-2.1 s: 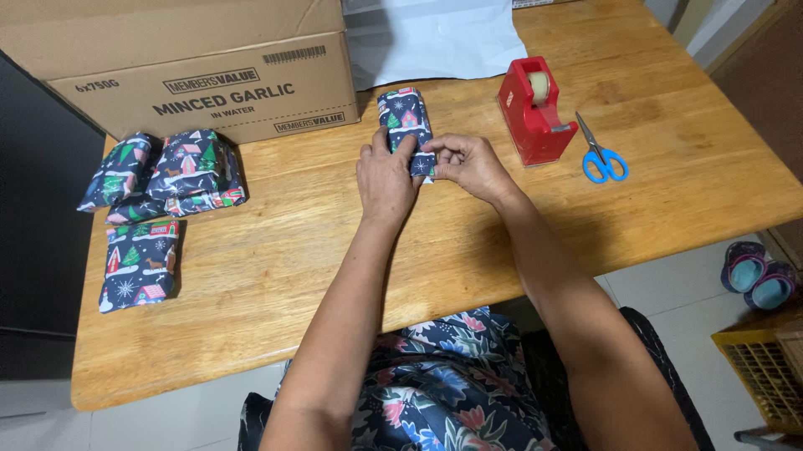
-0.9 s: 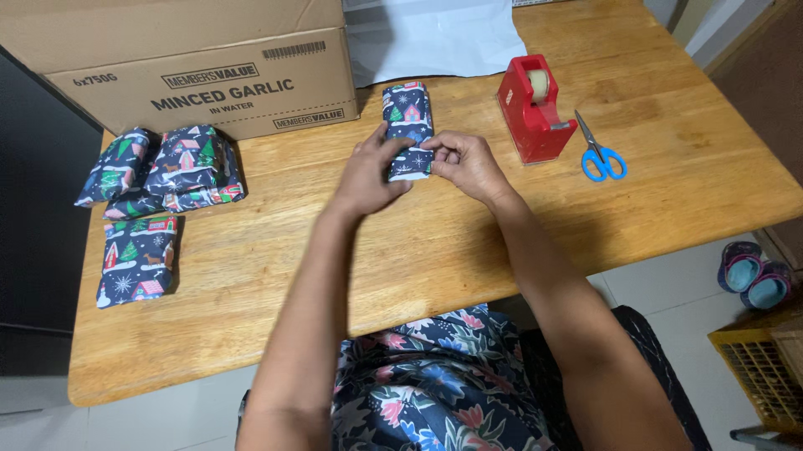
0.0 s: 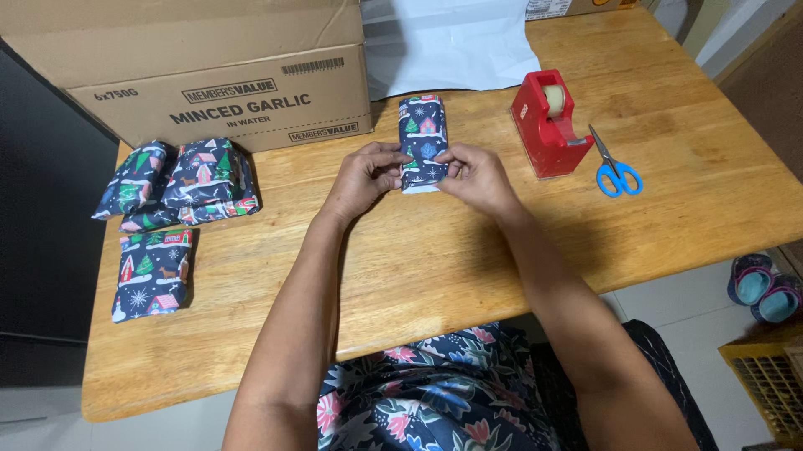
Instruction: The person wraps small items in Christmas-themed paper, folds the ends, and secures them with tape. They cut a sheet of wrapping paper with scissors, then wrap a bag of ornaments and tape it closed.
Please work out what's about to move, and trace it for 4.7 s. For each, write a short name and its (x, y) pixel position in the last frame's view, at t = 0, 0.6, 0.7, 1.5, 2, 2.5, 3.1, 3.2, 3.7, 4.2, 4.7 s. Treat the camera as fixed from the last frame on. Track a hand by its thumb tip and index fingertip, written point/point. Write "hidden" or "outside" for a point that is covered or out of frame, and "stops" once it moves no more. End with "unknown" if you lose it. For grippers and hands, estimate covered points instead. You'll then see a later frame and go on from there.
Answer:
left hand: (398, 184)/(412, 160) (403, 181)/(412, 159) (407, 181)/(412, 159) (408, 181)/(417, 166) (408, 183)/(415, 173) (408, 183)/(413, 174) (408, 189)/(410, 185) (411, 189)/(414, 188) (419, 195)/(420, 188) (418, 187)/(420, 178) (405, 181)/(410, 173)
right hand: (437, 182)/(433, 163) (419, 181)/(438, 159) (418, 180)/(436, 158) (438, 184)/(430, 169) (444, 178)/(439, 173) (445, 182)/(444, 180) (443, 187)/(441, 180) (442, 188)/(440, 180) (442, 187)/(438, 177) (437, 192)/(438, 176) (426, 180)/(429, 169)

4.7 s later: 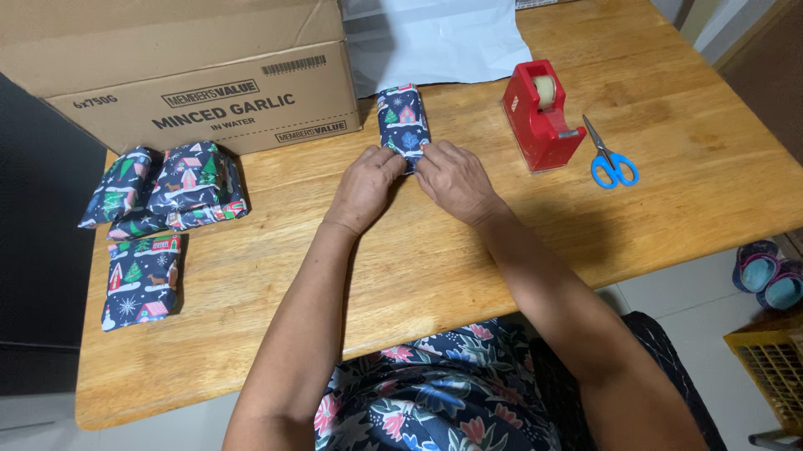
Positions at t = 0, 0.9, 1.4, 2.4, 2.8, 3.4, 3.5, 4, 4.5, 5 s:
small package in navy Christmas wrapping paper: (404, 129) (406, 128) (414, 127) (413, 128) (413, 128) (416, 135) (420, 134) (456, 111) (511, 102) (531, 98)
left hand: (398, 176)/(403, 167) (398, 174)/(397, 173) (407, 173)/(404, 169) (409, 155)/(395, 156) (407, 156)/(397, 125) (419, 165)/(423, 146) (424, 164)/(425, 146) (457, 157)/(458, 139) (518, 145)/(512, 125) (539, 143)/(529, 124)
right hand: (419, 174)/(422, 163) (422, 179)/(425, 170) (427, 172)/(434, 166) (422, 164)/(420, 146) (422, 164)/(422, 147) (434, 166)/(432, 155) (438, 165)/(436, 155) (529, 130)/(531, 122) (567, 118)/(559, 136) (563, 113)/(555, 126)

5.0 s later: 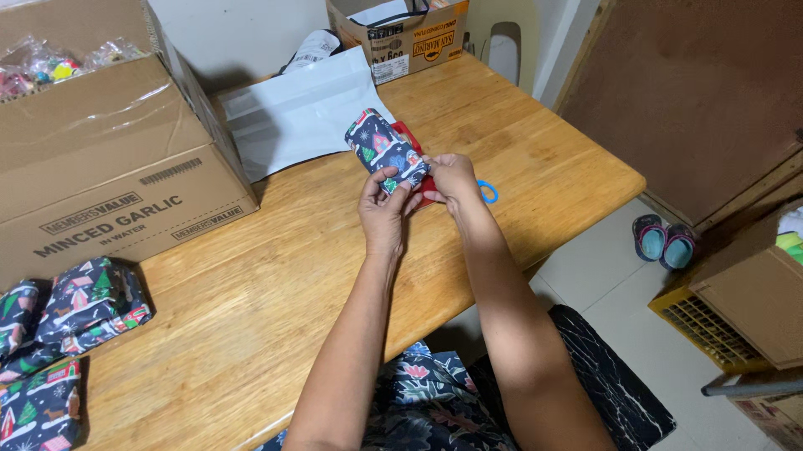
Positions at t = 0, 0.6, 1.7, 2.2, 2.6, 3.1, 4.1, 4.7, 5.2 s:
small package in navy Christmas wrapping paper: (386, 152) (387, 154) (338, 196) (335, 197) (335, 196) (335, 192) (337, 186) (327, 191) (324, 191)
left hand: (405, 183)/(394, 170) (405, 184)/(395, 170) (356, 219)/(353, 205) (351, 220)/(352, 206) (351, 219)/(353, 205) (348, 220)/(350, 206) (349, 225)/(339, 193) (340, 214)/(298, 173) (336, 209)/(297, 180)
right hand: (425, 155)/(424, 166) (433, 176)/(433, 178) (354, 224)/(342, 207) (351, 221)/(336, 187) (354, 218)/(339, 193) (356, 221)/(369, 192) (355, 201)/(358, 175) (331, 209)/(331, 177) (331, 206)/(332, 163)

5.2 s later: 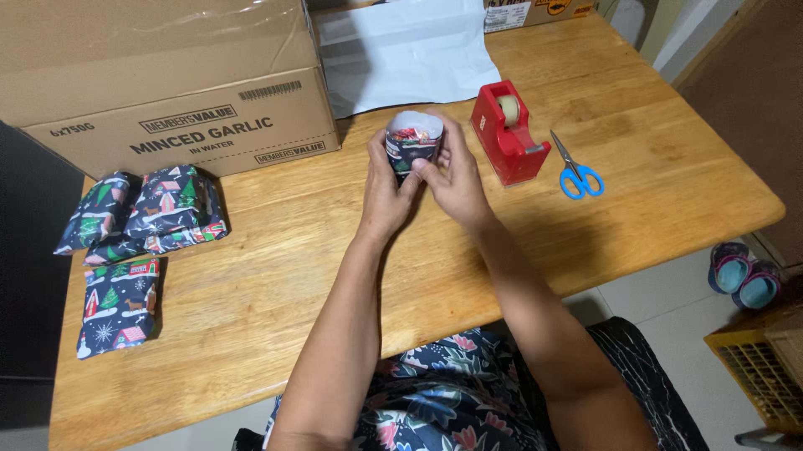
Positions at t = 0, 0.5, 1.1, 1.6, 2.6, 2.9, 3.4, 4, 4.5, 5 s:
left hand: (420, 169)/(388, 128) (423, 170)/(395, 129) (407, 155)/(381, 124) (405, 154)/(392, 120) (414, 145)/(402, 138) (413, 139)/(403, 137) (409, 132)/(401, 137) (408, 129)/(399, 132) (406, 129)/(394, 126) (408, 129)/(399, 133)
right hand: (418, 165)/(432, 117) (409, 167)/(414, 153) (423, 145)/(443, 117) (423, 148)/(430, 120) (423, 141)/(423, 132) (425, 138)/(425, 131) (427, 130)/(423, 126) (422, 129)/(428, 101) (418, 131)/(428, 130) (419, 126)/(424, 130)

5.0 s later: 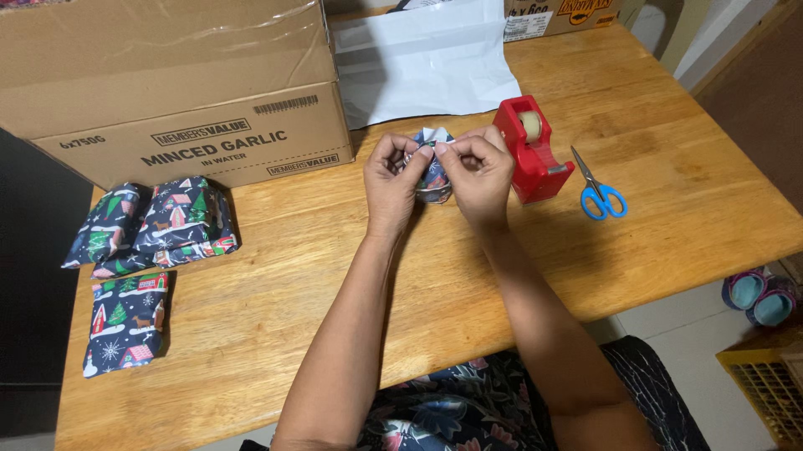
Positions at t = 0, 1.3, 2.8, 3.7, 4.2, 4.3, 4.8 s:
small package in navy Christmas wrapping paper: (433, 167) (429, 176) (429, 174) (430, 175) (430, 176) (430, 176) (440, 181)
left hand: (428, 149)/(418, 153) (427, 157)/(426, 145) (431, 172)/(424, 153) (438, 181)/(426, 155) (433, 175)/(424, 157) (433, 174)/(423, 158) (446, 180)/(437, 164)
right hand: (440, 147)/(444, 152) (444, 159)/(442, 151) (447, 164)/(443, 149) (439, 171)/(441, 148) (440, 169)/(440, 153) (441, 168)/(441, 154) (456, 172)/(455, 160)

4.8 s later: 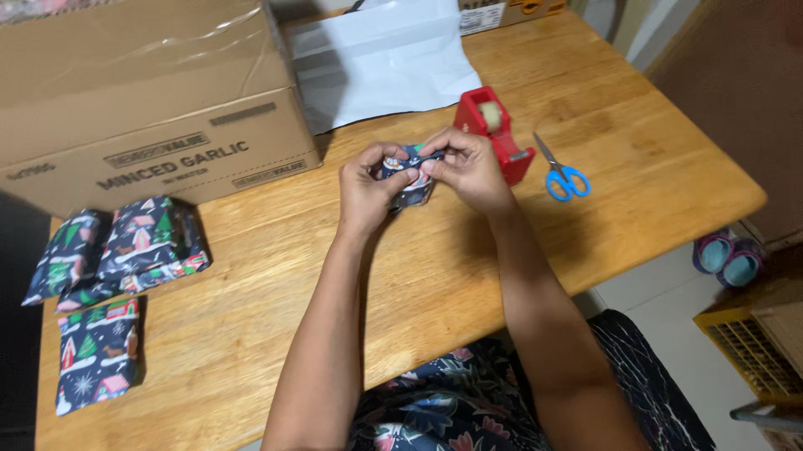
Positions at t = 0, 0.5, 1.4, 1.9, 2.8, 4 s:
small package in navy Christmas wrapping paper: (409, 175) (477, 210) (499, 192) (495, 192) (501, 194) (463, 186)
left hand: (415, 173)/(404, 159) (467, 195)/(457, 178) (482, 177)/(472, 163) (479, 176)/(468, 161) (485, 179)/(475, 162) (450, 177)/(433, 161)
right hand: (424, 164)/(421, 152) (520, 148)/(522, 159) (526, 145)/(520, 153) (525, 154)/(520, 160) (540, 147)/(540, 152) (528, 171)/(550, 143)

